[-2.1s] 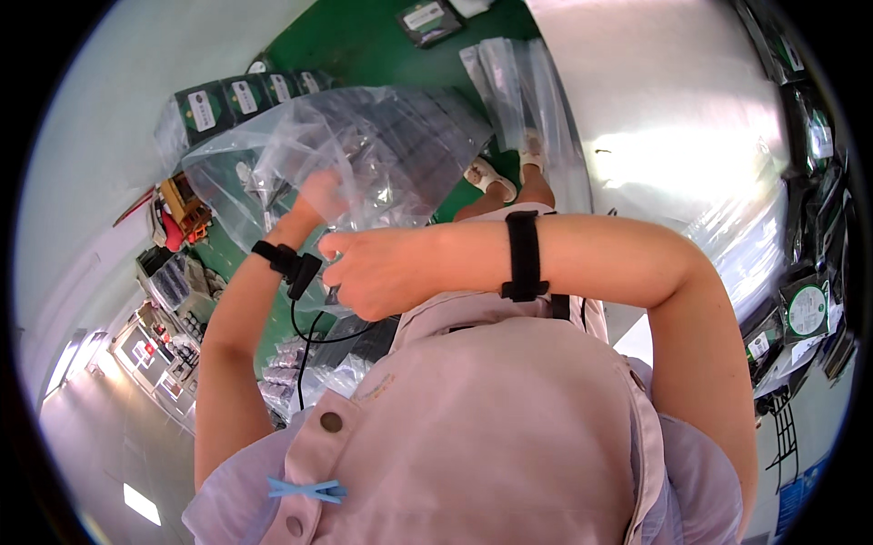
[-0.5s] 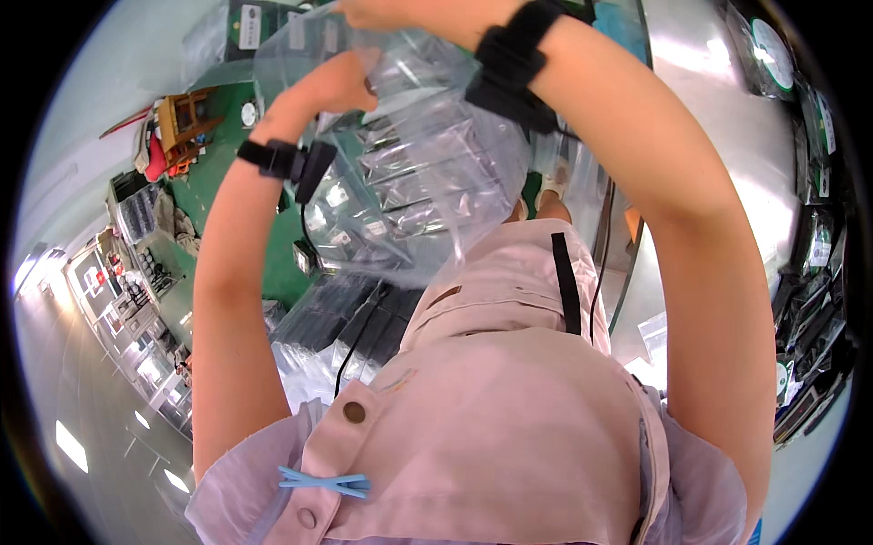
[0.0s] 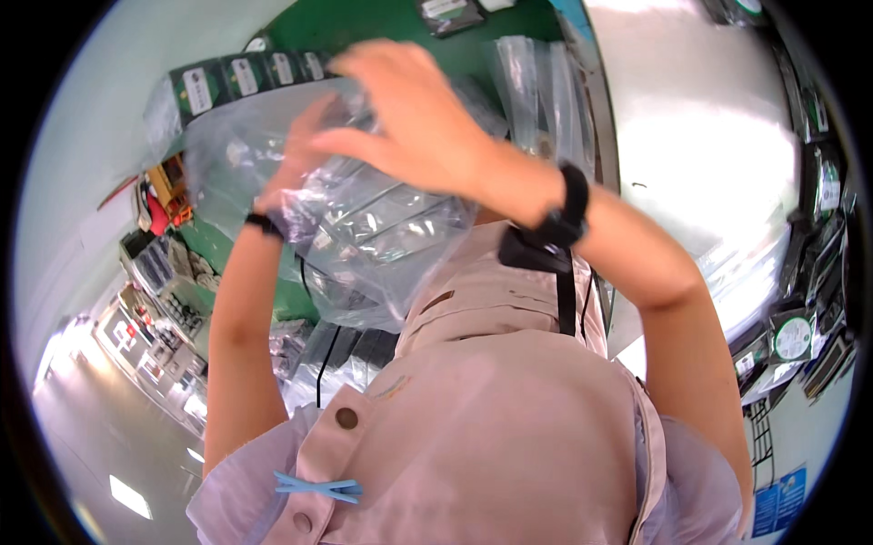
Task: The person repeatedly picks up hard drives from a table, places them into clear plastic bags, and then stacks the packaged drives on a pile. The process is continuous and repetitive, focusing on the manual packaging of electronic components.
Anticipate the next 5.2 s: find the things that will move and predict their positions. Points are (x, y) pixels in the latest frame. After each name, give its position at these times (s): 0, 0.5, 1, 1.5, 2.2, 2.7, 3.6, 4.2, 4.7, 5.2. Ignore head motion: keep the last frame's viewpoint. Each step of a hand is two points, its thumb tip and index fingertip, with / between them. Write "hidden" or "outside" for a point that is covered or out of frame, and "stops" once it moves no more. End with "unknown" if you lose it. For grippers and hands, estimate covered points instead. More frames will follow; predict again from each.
clear plastic bag filled with dark packets: (371, 198) (388, 135) (391, 151) (368, 167) (357, 191) (355, 186) (366, 149) (310, 146) (388, 117) (246, 137)
left hand: (353, 125)/(324, 90) (396, 137)/(348, 93) (435, 208)/(411, 153) (416, 242)/(396, 186) (411, 262)/(398, 214) (421, 247)/(397, 191) (362, 135)/(307, 123) (198, 217)/(167, 227) (236, 230)/(247, 243) (139, 204)/(150, 213)
right hand: (323, 138)/(356, 86) (422, 195)/(417, 240) (425, 280)/(446, 294) (439, 143)/(448, 152) (361, 79)/(370, 92) (286, 158)/(293, 155) (322, 212)/(337, 209) (269, 131)/(290, 129) (308, 194)/(303, 130) (227, 219)/(232, 203)

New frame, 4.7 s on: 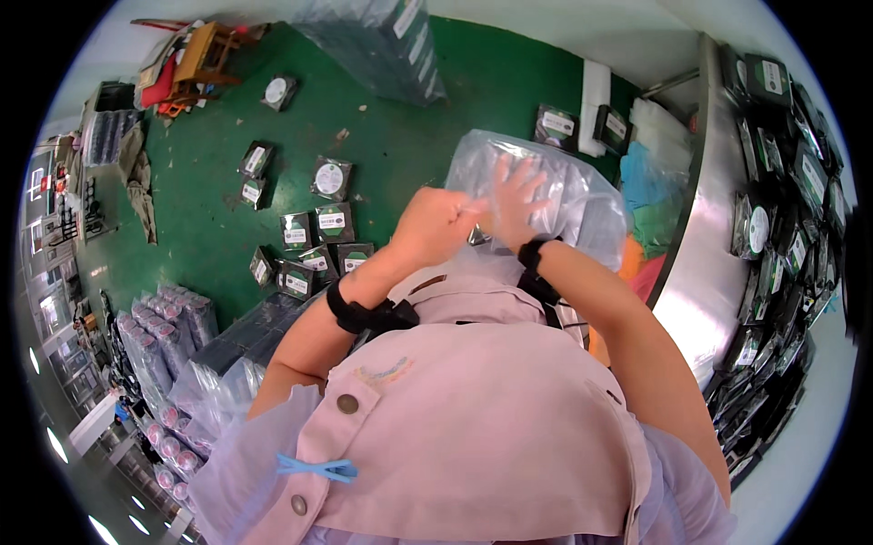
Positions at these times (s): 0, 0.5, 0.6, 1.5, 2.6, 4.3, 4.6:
clear plastic bag filled with dark packets: (539, 193) (417, 92) (377, 83) (377, 125) stops
large clear plastic bag: (570, 227) (570, 227) (570, 227) (566, 231) (632, 255) (603, 230) (623, 210)
left hand: (471, 192)/(446, 208) (269, 29)/(263, 53) (236, 38)/(232, 52) (469, 245)/(467, 243) (600, 274)/(597, 271) (640, 195)/(658, 199) (628, 208)/(633, 208)
right hand: (460, 204)/(506, 155) (458, 169)/(466, 160) (449, 167)/(438, 160) (536, 259)/(537, 261) (624, 283)/(619, 292) (662, 432)/(658, 433) (640, 479)/(637, 478)

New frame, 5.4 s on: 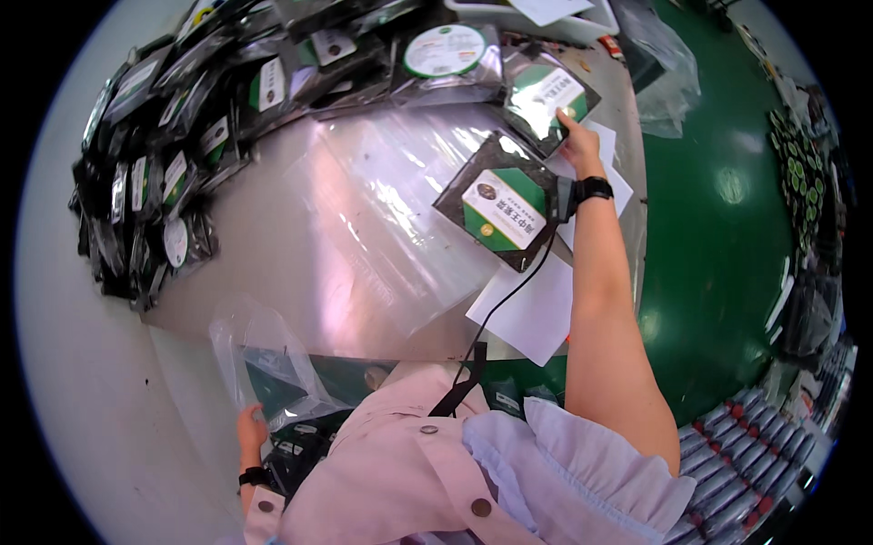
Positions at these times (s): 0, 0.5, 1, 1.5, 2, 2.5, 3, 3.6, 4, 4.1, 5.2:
large clear plastic bag: (270, 368) (292, 388) (295, 387) (256, 402) (280, 445) (315, 491) (360, 415) (378, 381) (378, 379) (380, 374) (372, 372)
dark packet with green and white label: (502, 202) (502, 202) (502, 202) (502, 202) (502, 202) (502, 202) (502, 202) (502, 202) hidden hidden (449, 334)
dark packet with green and white label: (546, 101) (369, 209) (339, 216) (339, 216) (339, 216) (339, 216) (339, 216) (339, 216) hidden hidden hidden
dark packet with green and white label: (445, 59) (445, 59) (451, 61) (231, 482) outside (306, 516) (337, 433) (353, 395) (373, 375) (377, 373) (346, 397)
left hand: (257, 423)/(259, 408) (282, 441)/(281, 424) (299, 448)/(292, 431) (285, 442)/(291, 428) (305, 489)/(313, 483) (329, 511)/(311, 505) (402, 440)/(386, 424) (396, 411)/(393, 409) (388, 388)/(370, 383) (394, 382)/(376, 372) (381, 375)/(366, 357)
right hand: (560, 110)/(561, 117) (421, 209)/(430, 229) (486, 74)/(495, 78) (307, 363)/(309, 353) (332, 462)/(300, 460) (333, 447)/(326, 438) (376, 389)/(382, 377) (388, 358)/(382, 355) (409, 348)/(405, 351) (416, 350)/(409, 350) (419, 368)/(402, 361)

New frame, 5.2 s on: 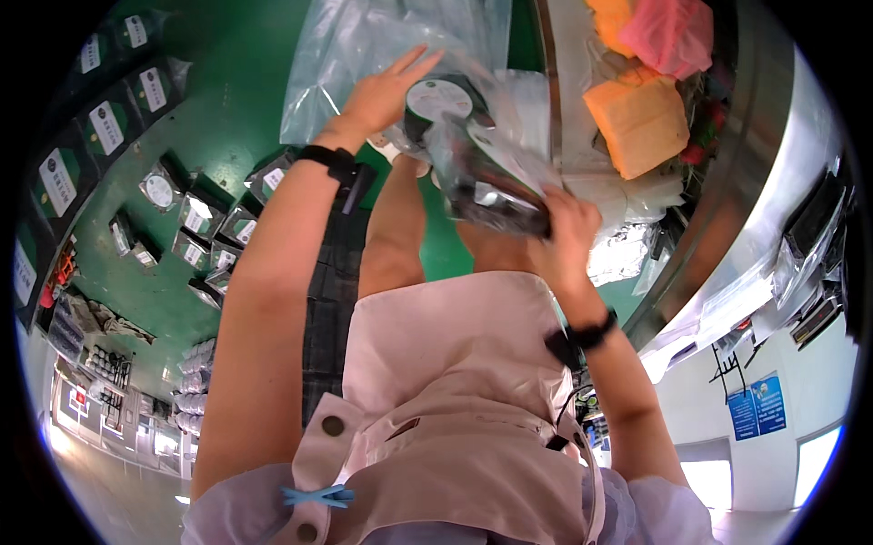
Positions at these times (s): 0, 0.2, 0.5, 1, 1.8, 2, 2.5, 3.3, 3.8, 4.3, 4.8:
large clear plastic bag: (396, 75) (389, 75) (390, 87) (401, 80) (405, 75) (391, 72) (376, 58) (385, 60) (393, 62) (386, 65) (379, 65)
dark packet with green and white label: (494, 174) (485, 136) (460, 118) (464, 103) (463, 106) (461, 105) hidden hidden hidden hidden hidden
dark packet with green and white label: hidden hidden hidden hidden (810, 244) (569, 245) (453, 84) hidden hidden hidden hidden
dark packet with green and white label: (439, 105) (432, 96) (441, 89) (454, 78) (451, 73) (448, 71) (405, 51) (404, 51) (405, 58) stops
left hand: (393, 94)/(438, 55) (395, 100)/(439, 60) (412, 106)/(458, 63) (412, 97)/(449, 51) (400, 80)/(430, 52) (405, 82)/(439, 49) (404, 111)/(431, 64) (378, 107)/(393, 95) (374, 134)/(379, 121) (366, 117)/(367, 118) (377, 126)/(378, 128)
right hand: (534, 231)/(548, 200) (516, 168)/(503, 149) (471, 122)/(469, 99) (411, 124)/(413, 113) (809, 287)/(802, 269) (636, 292)/(661, 256) (453, 121)/(442, 98) unknown

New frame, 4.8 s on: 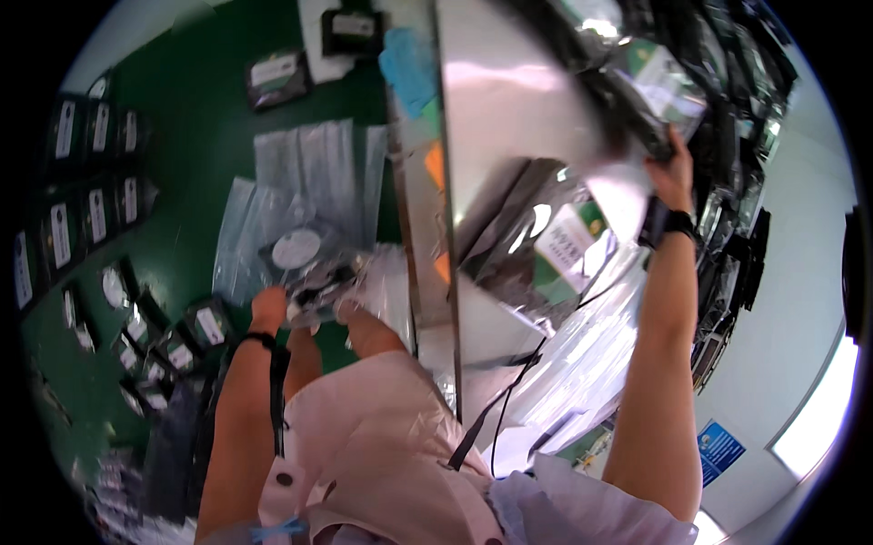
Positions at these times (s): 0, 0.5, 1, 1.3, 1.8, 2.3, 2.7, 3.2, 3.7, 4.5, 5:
large clear plastic bag: (284, 252) (260, 245) (267, 242) (263, 243) (265, 250) (271, 244) (271, 246) (263, 250) (227, 261) (243, 259) (248, 258)
dark packet with green and white label: (296, 249) (298, 234) (293, 237) (292, 238) (284, 250) (272, 242) (272, 245) (275, 254) (274, 256) stops
dark packet with green and white label: (644, 93) (318, 314) (315, 296) (309, 316) (338, 280) (315, 256) hidden hidden hidden hidden hidden
dark packet with green and white label: (580, 25) (580, 25) (580, 25) (580, 25) (580, 25) (580, 25) (580, 25) outside (283, 236) (312, 297) (326, 271)
left hand: (280, 297)/(281, 298) (291, 259)/(290, 242) (289, 294)/(287, 259) (285, 274)/(282, 263) (294, 293)/(310, 264) (279, 288)/(292, 262) (282, 297)/(282, 267) (285, 305)/(284, 286) (263, 279)/(262, 261) (276, 307)/(286, 276) (290, 318)/(304, 281)
right hand: (675, 129)/(666, 123) (402, 341)/(389, 300) (334, 307)/(349, 276) (339, 294)/(342, 295) (370, 273)/(364, 274) (292, 272)/(299, 280) (621, 113)/(616, 120) (556, 17)/(565, 27) (350, 282)/(351, 235) (365, 262)/(361, 251) (350, 264)/(355, 260)

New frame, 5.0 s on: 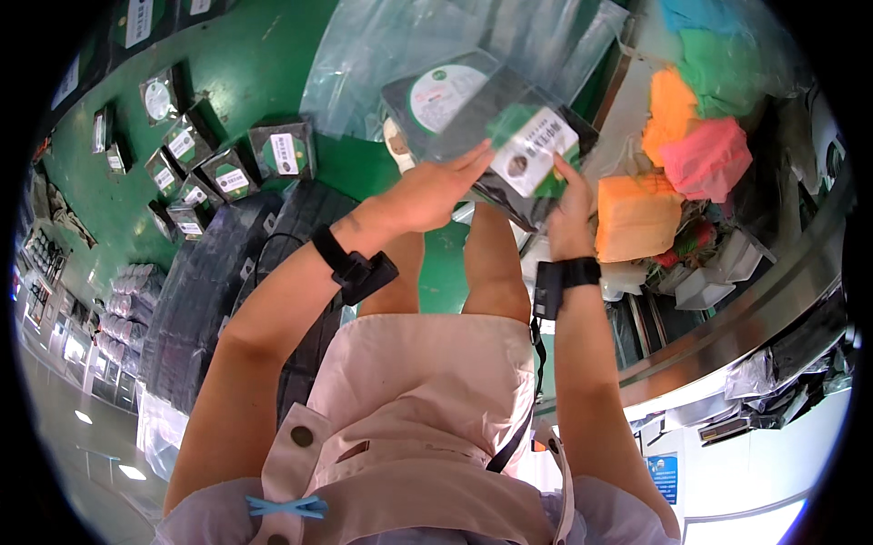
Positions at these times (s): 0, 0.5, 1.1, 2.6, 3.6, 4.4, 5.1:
large clear plastic bag: (402, 79) (407, 59) (383, 81) (251, 119) (266, 162) (318, 153) (316, 127)
dark packet with green and white label: (518, 147) (452, 64) (392, 115) hidden hidden hidden hidden
left hand: (441, 194)/(488, 150) (442, 118)/(424, 75) (393, 151)/(389, 126) (363, 95)/(312, 59) (251, 112)/(222, 110) (406, 87)/(413, 60) (338, 34)/(334, 12)
right hand: (553, 154)/(552, 147) (446, 80)/(461, 99) (379, 151)/(374, 146) (260, 281)/(307, 281) (322, 296)/(334, 273) (374, 91)/(376, 74) (429, 123)/(420, 133)

